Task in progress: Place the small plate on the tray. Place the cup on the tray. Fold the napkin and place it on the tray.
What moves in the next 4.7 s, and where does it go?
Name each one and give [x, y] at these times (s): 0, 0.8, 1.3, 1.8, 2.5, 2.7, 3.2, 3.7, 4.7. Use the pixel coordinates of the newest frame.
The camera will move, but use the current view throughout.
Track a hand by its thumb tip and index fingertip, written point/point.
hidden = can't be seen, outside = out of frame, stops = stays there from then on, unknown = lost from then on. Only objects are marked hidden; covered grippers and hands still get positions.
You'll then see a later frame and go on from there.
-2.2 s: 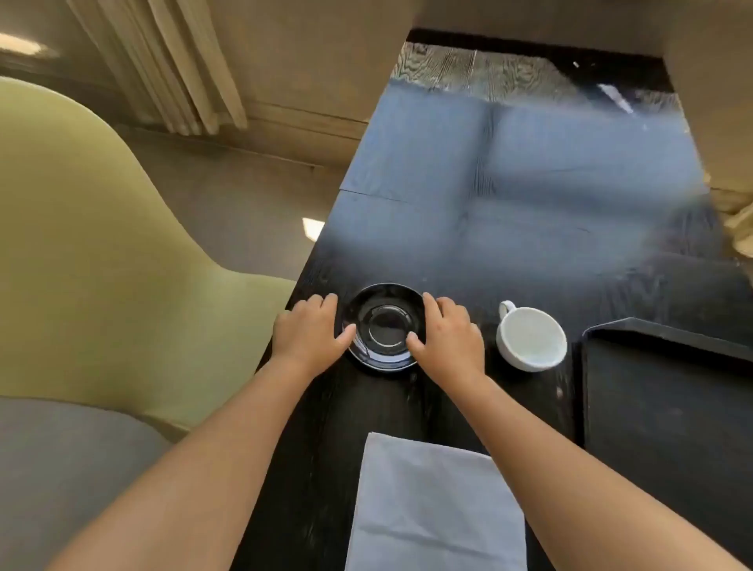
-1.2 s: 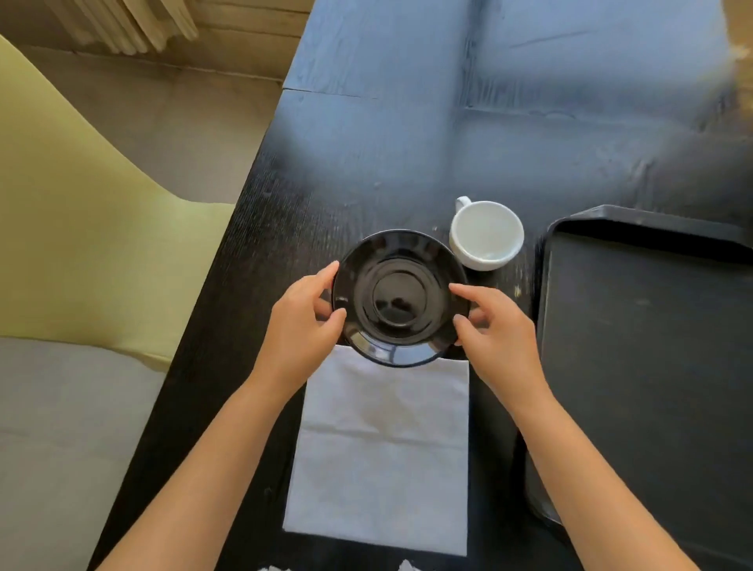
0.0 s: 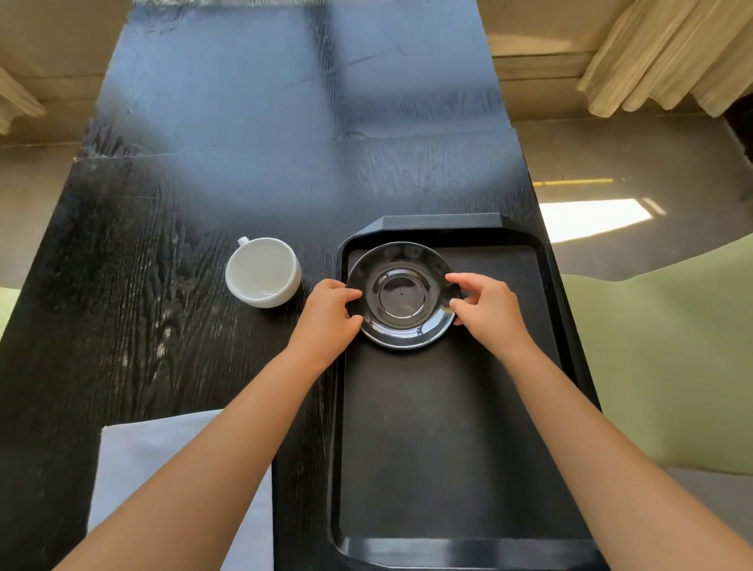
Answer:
white cup: [262, 272] [262, 272] [267, 277] [355, 422] [393, 515] [393, 514] [399, 520] stops
white cloth napkin: [177, 494] [177, 494] [177, 494] [177, 494] [177, 494] [177, 494] [177, 494] [177, 494] [179, 544]
left hand: [357, 314]/[357, 284] [264, 325]/[256, 289] [249, 312]/[245, 315] [328, 460]/[329, 456] outside/[374, 553] outside/[377, 558] outside outside outside
right hand: [456, 301]/[449, 272] [334, 308]/[307, 267] [322, 304]/[315, 299] [392, 453]/[395, 442] [433, 550]/[432, 544] outside/[427, 544] outside/[243, 566] outside outside

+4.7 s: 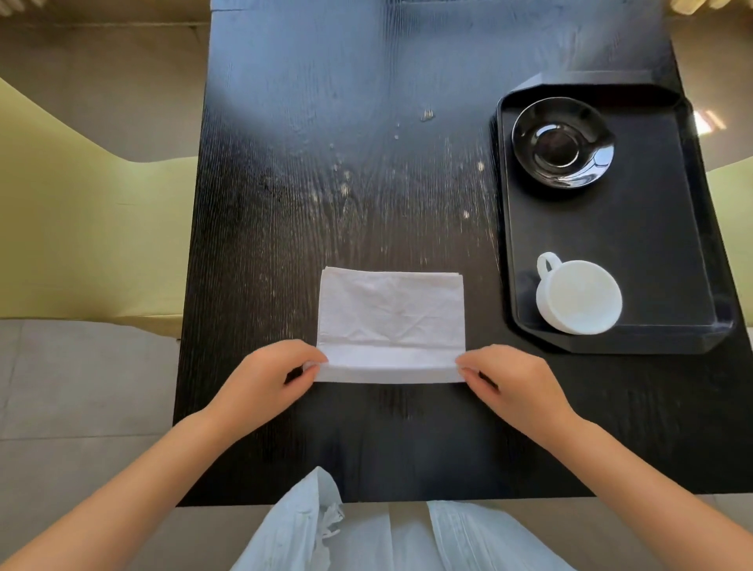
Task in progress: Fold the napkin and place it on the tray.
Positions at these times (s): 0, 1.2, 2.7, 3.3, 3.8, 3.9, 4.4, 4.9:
white cloth napkin: [392, 327] [391, 312] [390, 315] [388, 306] [468, 237] [507, 225] [669, 202] [640, 217]
left hand: [315, 371]/[328, 358] [381, 302]/[379, 266] [324, 304]/[324, 301] [314, 287]/[314, 272] [376, 201]/[369, 190] [418, 181]/[407, 174] [672, 111]/[683, 123] [659, 176]/[653, 157]
right hand: [467, 369]/[460, 364] [393, 306]/[398, 272] [455, 309]/[456, 306] [462, 302]/[463, 283] [610, 241]/[638, 219] [661, 238]/[688, 229] outside [692, 259]/[690, 252]

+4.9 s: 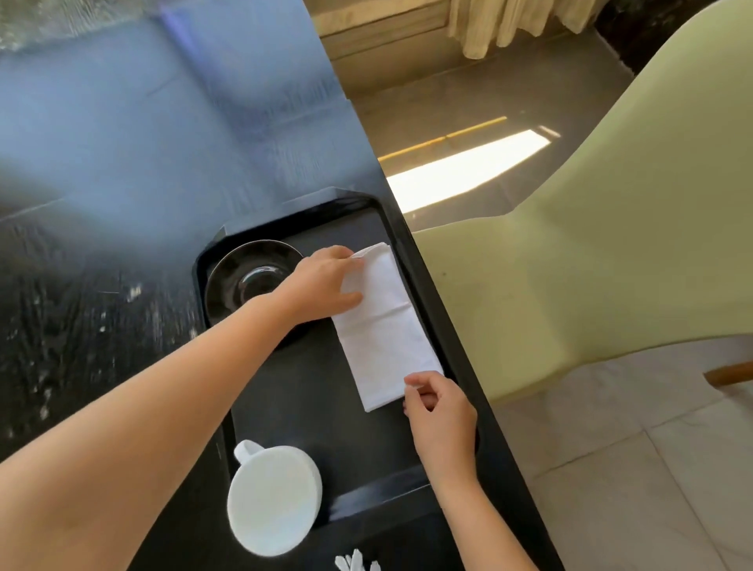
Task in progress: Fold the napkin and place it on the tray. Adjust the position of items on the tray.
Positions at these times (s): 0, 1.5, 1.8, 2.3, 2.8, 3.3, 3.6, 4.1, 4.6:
black saucer: [256, 283] [259, 293] [260, 301] stops
white cup: [274, 499] [274, 499] [274, 499] [274, 499] [272, 494] [274, 412] [277, 405] [289, 415] [289, 415]
left hand: [360, 295]/[363, 268] [257, 370]/[251, 326] [258, 381]/[252, 336] [245, 500]/[245, 447] [275, 557]/[272, 547] [256, 461]/[259, 453] [259, 452]/[263, 442] [277, 387]/[278, 349] [362, 356]/[376, 297]
right hand: [410, 384]/[402, 379] [303, 344]/[287, 311] [308, 355]/[291, 322] [304, 461]/[288, 449] [304, 488]/[317, 492] [309, 422]/[309, 428] [313, 417]/[313, 423] [375, 394]/[367, 352] [376, 397]/[382, 343]

